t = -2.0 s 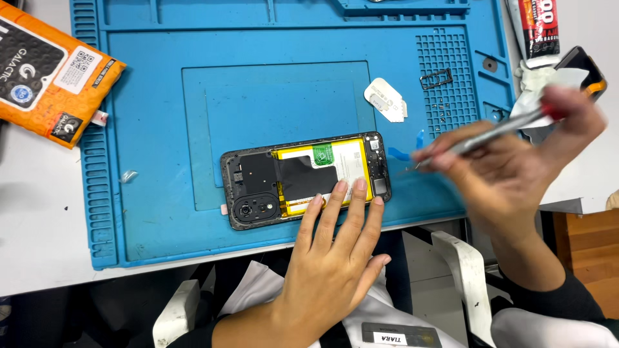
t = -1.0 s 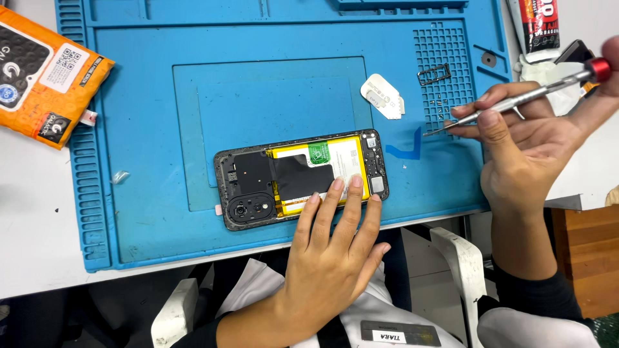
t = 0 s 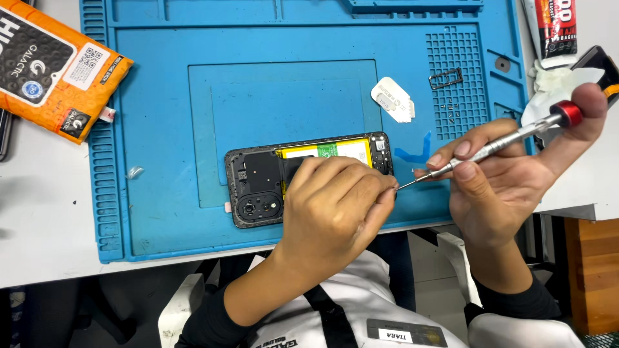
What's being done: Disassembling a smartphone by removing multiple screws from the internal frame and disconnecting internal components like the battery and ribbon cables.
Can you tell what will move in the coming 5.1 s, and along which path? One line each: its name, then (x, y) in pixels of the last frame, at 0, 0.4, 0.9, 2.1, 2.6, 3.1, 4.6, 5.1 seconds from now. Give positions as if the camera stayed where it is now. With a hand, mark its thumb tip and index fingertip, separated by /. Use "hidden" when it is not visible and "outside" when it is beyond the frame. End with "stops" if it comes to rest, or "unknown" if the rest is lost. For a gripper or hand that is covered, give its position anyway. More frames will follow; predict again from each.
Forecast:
silver precision screwdriver with red cap: (488, 151) (491, 153) (508, 208) (433, 207) (449, 202) (554, 99) (318, 91) (316, 92)
left hand: (389, 181)/(387, 189) (390, 181)/(383, 191) (392, 175)/(386, 186) (373, 246)/(374, 208) (376, 246)/(374, 207) (393, 252)/(394, 205) (288, 245)/(277, 202) (288, 242)/(276, 202)
right hand: (457, 160)/(589, 104) (464, 166)/(504, 128) (452, 200)/(436, 195) (419, 222)/(444, 205) (418, 204)/(478, 205) (499, 91)/outside (298, 117)/(336, 24) (296, 120)/(330, 27)

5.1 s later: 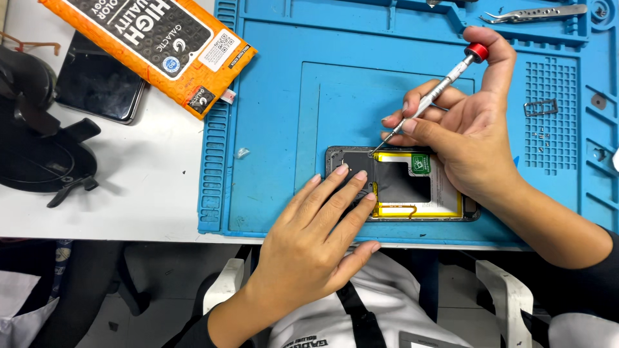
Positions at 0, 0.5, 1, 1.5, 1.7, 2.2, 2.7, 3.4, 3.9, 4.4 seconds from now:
silver precision screwdriver with red cap: (429, 100) (405, 140) (405, 131) (403, 129) (398, 121) outside outside (423, 120) (416, 122) (415, 120)
left hand: (380, 239)/(373, 198) (379, 240)/(373, 198) (380, 240)/(374, 198) (382, 240)/(375, 196) (383, 240)/(376, 197) (389, 251)/(375, 196) stops
right hand: (402, 123)/(461, 40) (394, 154)/(412, 126) (366, 155)/(416, 107) (361, 154)/(397, 102) (384, 139)/(404, 87) (610, 110)/outside (605, 105)/outside (396, 143)/(445, 55) (390, 143)/(437, 59) (388, 140)/(436, 58)

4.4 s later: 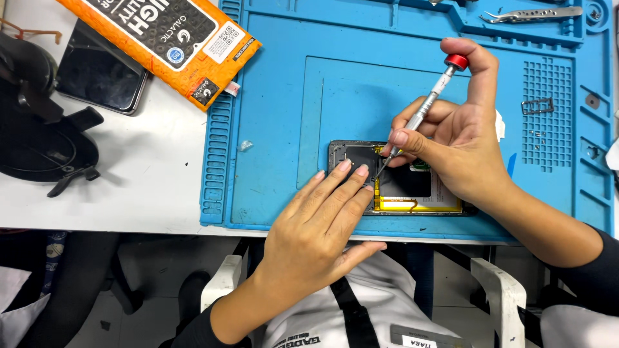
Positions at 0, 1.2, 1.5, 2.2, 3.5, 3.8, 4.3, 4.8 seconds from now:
silver precision screwdriver with red cap: (419, 116) (421, 119) (434, 143) (405, 170) outside outside outside (448, 100)
left hand: (389, 242)/(372, 188) (395, 248)/(373, 189) (393, 248)/(370, 187) (360, 218)/(347, 133) (367, 220)/(341, 125) (366, 220)/(343, 127) (366, 216)/(346, 134) (354, 195)/(350, 173)
right hand: (391, 135)/(440, 55) (393, 134)/(446, 57) (395, 158)/(479, 104) (372, 190)/(412, 153) (595, 126)/outside (602, 130)/outside outside/(618, 122) (421, 123)/(501, 16)

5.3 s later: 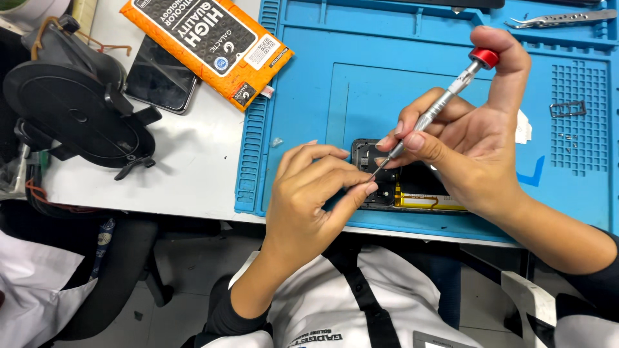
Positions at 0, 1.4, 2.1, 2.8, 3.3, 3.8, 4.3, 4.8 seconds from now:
silver precision screwdriver with red cap: (432, 112) (414, 107) (391, 108) (393, 112) outside outside outside outside
left hand: (372, 183)/(367, 184) (345, 154)/(345, 138) (387, 218)/(313, 97) (385, 216)/(307, 101) (384, 214)/(313, 96) (381, 218)/(320, 98) stops
right hand: (408, 137)/(472, 45) (388, 127)/(439, 71) (357, 134)/(401, 77) (359, 140)/(396, 88) (541, 88)/outside outside outside (601, 89)/outside

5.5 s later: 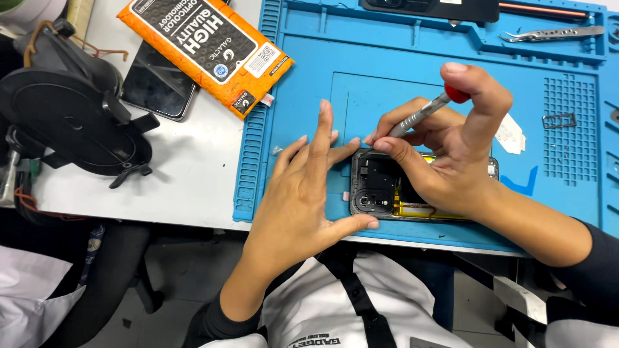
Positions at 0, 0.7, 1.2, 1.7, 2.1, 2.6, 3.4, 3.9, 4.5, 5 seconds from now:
silver precision screwdriver with red cap: (416, 117) (378, 125) (375, 139) (398, 122) outside outside (414, 114) (410, 116) (388, 180) (394, 161)
left hand: (385, 226)/(325, 110) (385, 228)/(313, 112) (384, 240)/(299, 112) (386, 236)/(311, 108) (385, 229)/(319, 108) stops
right hand: (381, 138)/(445, 82) (366, 149)/(380, 98) (370, 156)/(371, 117) (370, 146)/(413, 85) (590, 109)/outside (590, 112)/outside (395, 136)/(438, 51) (392, 137)/(434, 57) (397, 180)/(372, 180) (366, 184)/(402, 135)

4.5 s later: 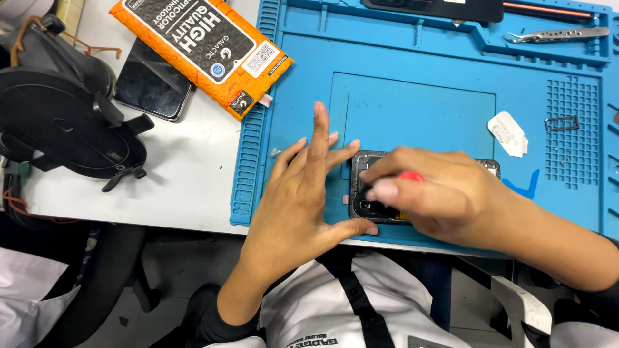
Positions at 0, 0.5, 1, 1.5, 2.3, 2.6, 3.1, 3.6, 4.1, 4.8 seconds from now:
silver precision screwdriver with red cap: (392, 184) (397, 164) (391, 167) outside outside (433, 125) (395, 125) (394, 125) (399, 129) (380, 172)
left hand: (385, 235)/(320, 112) (388, 234)/(319, 111) (386, 234)/(322, 110) (387, 234)/(326, 108) (391, 231)/(329, 110) (391, 239)/(330, 110) (388, 238)/(331, 113) (388, 237)/(333, 116) (388, 236)/(337, 119) (388, 239)/(320, 114)
right hand: (400, 183)/(376, 184) (368, 187)/(407, 138) (380, 175)/(398, 147) outside outside (405, 149)/(457, 55) (370, 146)/(407, 65) (368, 147)/(405, 66) (367, 155)/(413, 76) (357, 198)/(377, 145)

